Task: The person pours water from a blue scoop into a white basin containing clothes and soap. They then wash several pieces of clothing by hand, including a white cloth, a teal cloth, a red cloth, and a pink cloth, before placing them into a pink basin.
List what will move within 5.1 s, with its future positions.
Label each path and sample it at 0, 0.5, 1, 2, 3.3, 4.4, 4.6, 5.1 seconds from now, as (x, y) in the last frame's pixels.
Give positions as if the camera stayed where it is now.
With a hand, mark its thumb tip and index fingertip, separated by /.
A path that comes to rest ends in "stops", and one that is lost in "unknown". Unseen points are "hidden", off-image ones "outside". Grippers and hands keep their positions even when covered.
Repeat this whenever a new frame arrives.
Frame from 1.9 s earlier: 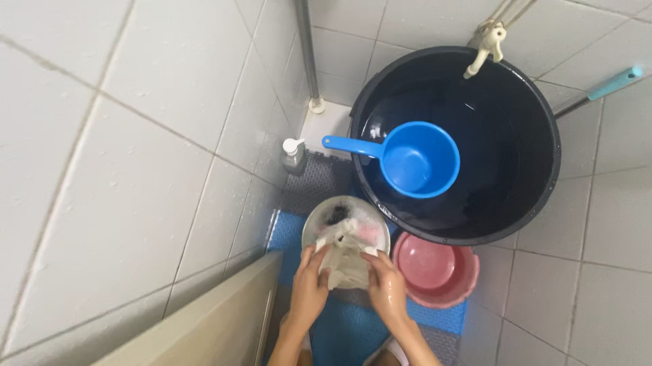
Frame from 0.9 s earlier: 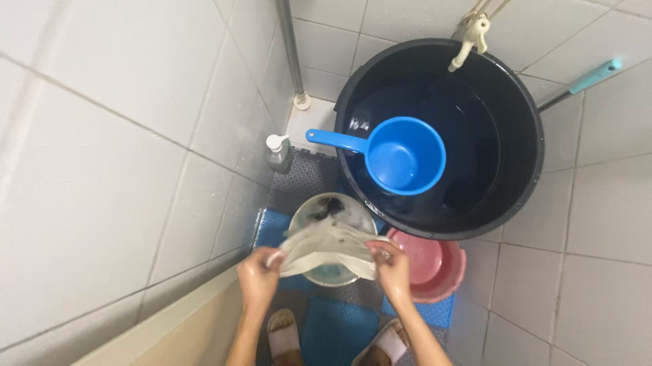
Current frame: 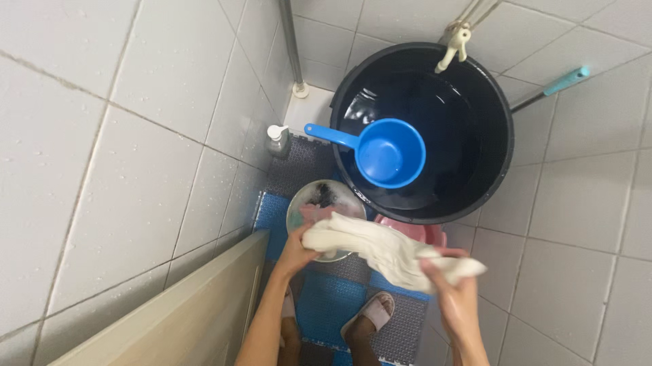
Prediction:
cream-white cloth: (385, 250) (320, 250) (325, 256) (323, 258) (413, 247) stops
left hand: (331, 250)/(327, 224) (296, 246)/(303, 232) (310, 230)/(311, 219) (304, 220)/(319, 222) (391, 279)/(390, 273) (319, 252)/(311, 251) (319, 253)/(310, 236) (307, 247)/(311, 231)
right hand: (425, 263)/(435, 256) (346, 225)/(327, 220) (327, 231)/(316, 227) (327, 243)/(332, 229) (430, 274)/(430, 270) (340, 211)/(341, 207) (322, 228)/(325, 223) (340, 206)/(338, 202)

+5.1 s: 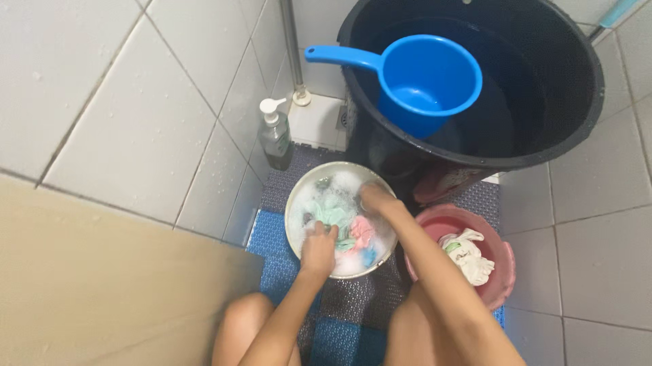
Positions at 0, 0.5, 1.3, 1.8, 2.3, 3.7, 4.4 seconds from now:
teal cloth: hidden hidden (348, 220) (341, 226) (322, 234) (355, 193) (354, 223)
left hand: (328, 249)/(333, 225) (344, 268)/(335, 264) (317, 212)/(321, 201) (298, 211)/(309, 209) (288, 219)/(301, 208) (348, 233)/(371, 210) (297, 190)/(299, 176)
right hand: (366, 202)/(364, 199) (349, 211)/(351, 208) (358, 205)/(362, 178) (387, 185)/(388, 192) (333, 243)/(336, 226) (335, 199)/(328, 185) (366, 190)/(348, 184)

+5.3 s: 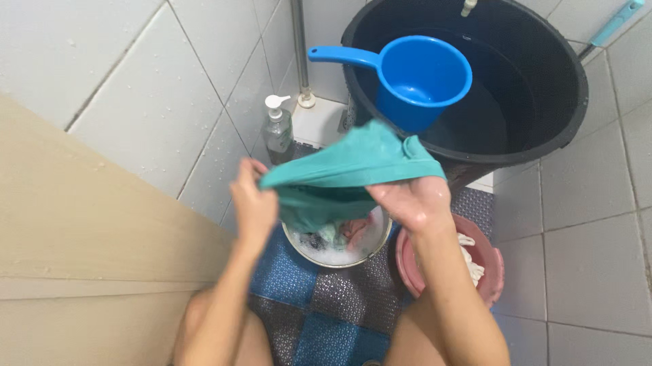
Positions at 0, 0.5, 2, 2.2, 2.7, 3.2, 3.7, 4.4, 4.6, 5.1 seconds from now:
teal cloth: (344, 175) (329, 202) (350, 167) (346, 148) (341, 187) (335, 204) (343, 199) (334, 137) (324, 196) (352, 160)
left hand: (268, 180)/(264, 172) (284, 177)/(291, 170) (285, 96)/(287, 81) (309, 28)/outside (314, 206)/(338, 157) (323, 222)/(321, 208) (294, 190)/(296, 177) outside (347, 91)/(371, 35) (282, 29)/outside
right hand: (414, 137)/(374, 133) (382, 220)/(380, 217) (437, 135)/(414, 127) (482, 83)/(448, 62) (369, 189)/(368, 184) (350, 207)/(355, 209) (406, 212)/(403, 205) (517, 12)/outside (409, 121)/(444, 61) (526, 117)/(475, 91)

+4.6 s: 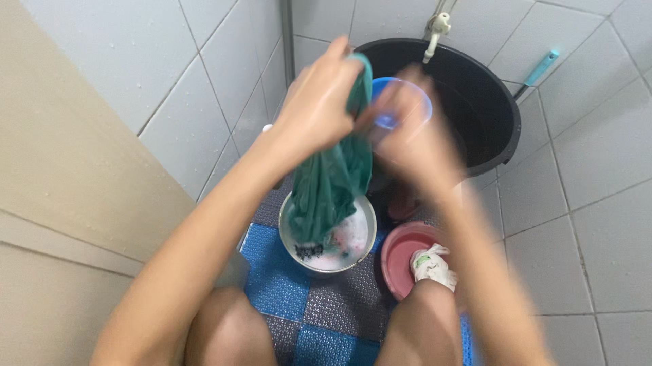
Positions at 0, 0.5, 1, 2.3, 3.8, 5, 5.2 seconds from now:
teal cloth: (331, 173) (350, 145) (361, 141) (375, 131) (327, 235) (323, 226) (325, 242)
left hand: (345, 105)/(358, 72) (309, 69)/(313, 42) (325, 72)/(357, 18) (381, 184)/(375, 156) (298, 216)/(321, 192) (324, 209)/(327, 212) (331, 225)/(328, 227)
right hand: (387, 131)/(405, 89) (455, 119)/(424, 106) (430, 78)/(435, 52) (388, 17)/(382, 25) (330, 217)/(322, 220) (313, 256)/(322, 237) (321, 285)/(310, 262)

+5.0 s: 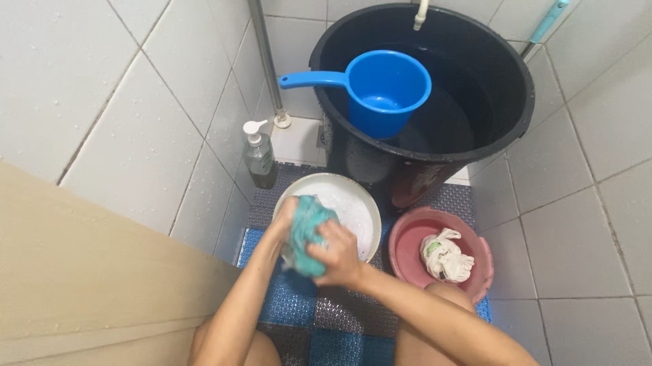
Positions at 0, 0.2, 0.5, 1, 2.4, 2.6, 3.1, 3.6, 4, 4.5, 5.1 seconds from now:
teal cloth: (309, 234) (313, 249) (344, 241) (428, 240) (413, 252) stops
white buttoned garment: hidden hidden hidden hidden hidden (355, 241) (322, 261) (339, 243) (334, 253) (334, 231) (341, 224)
white basin: (327, 224) (327, 224) (327, 224) (327, 224) (338, 267) (336, 268) (332, 277) stops
left hand: (311, 206)/(315, 209) (321, 222)/(318, 224) (331, 212)/(342, 212) (414, 256)/(411, 240) (366, 318)/(332, 311) (361, 312)/(336, 321) (327, 276)/(297, 244) (313, 272)/(299, 242) (317, 289)/(311, 253) (296, 214)/(291, 213) (358, 228)/(348, 159)
right hand: (301, 270)/(308, 250) (314, 297)/(299, 276) (359, 285)/(342, 263) (421, 226)/(431, 194) (353, 255)/(353, 249) (341, 255)/(340, 246) (324, 235)/(329, 236) (358, 188)/(364, 195) (359, 272)/(375, 248) (386, 205)/(384, 199) (373, 224)/(358, 204)

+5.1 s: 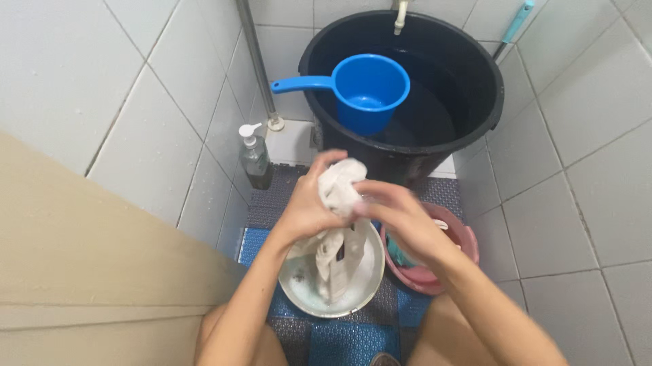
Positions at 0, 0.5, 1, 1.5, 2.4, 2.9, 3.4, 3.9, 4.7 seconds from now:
white buttoned garment: (336, 213) (337, 247) (309, 245) (324, 236) (335, 232) (326, 224) (341, 244) (319, 213) (362, 232)
left hand: (351, 216)/(340, 156) (346, 283)/(347, 226) (251, 204)/(261, 201) (311, 194)/(304, 194) (300, 186)/(282, 169) (330, 229)/(309, 192) (323, 239)/(317, 218) (290, 168)/(298, 169) (379, 197)/(376, 174)
right hand: (364, 211)/(351, 195) (346, 239)/(330, 238) (349, 249)/(339, 233) (343, 249)/(338, 236) (355, 259)/(359, 230) (352, 248)/(348, 238) (340, 226)/(335, 223) (336, 224)/(351, 197) (363, 284)/(355, 277)

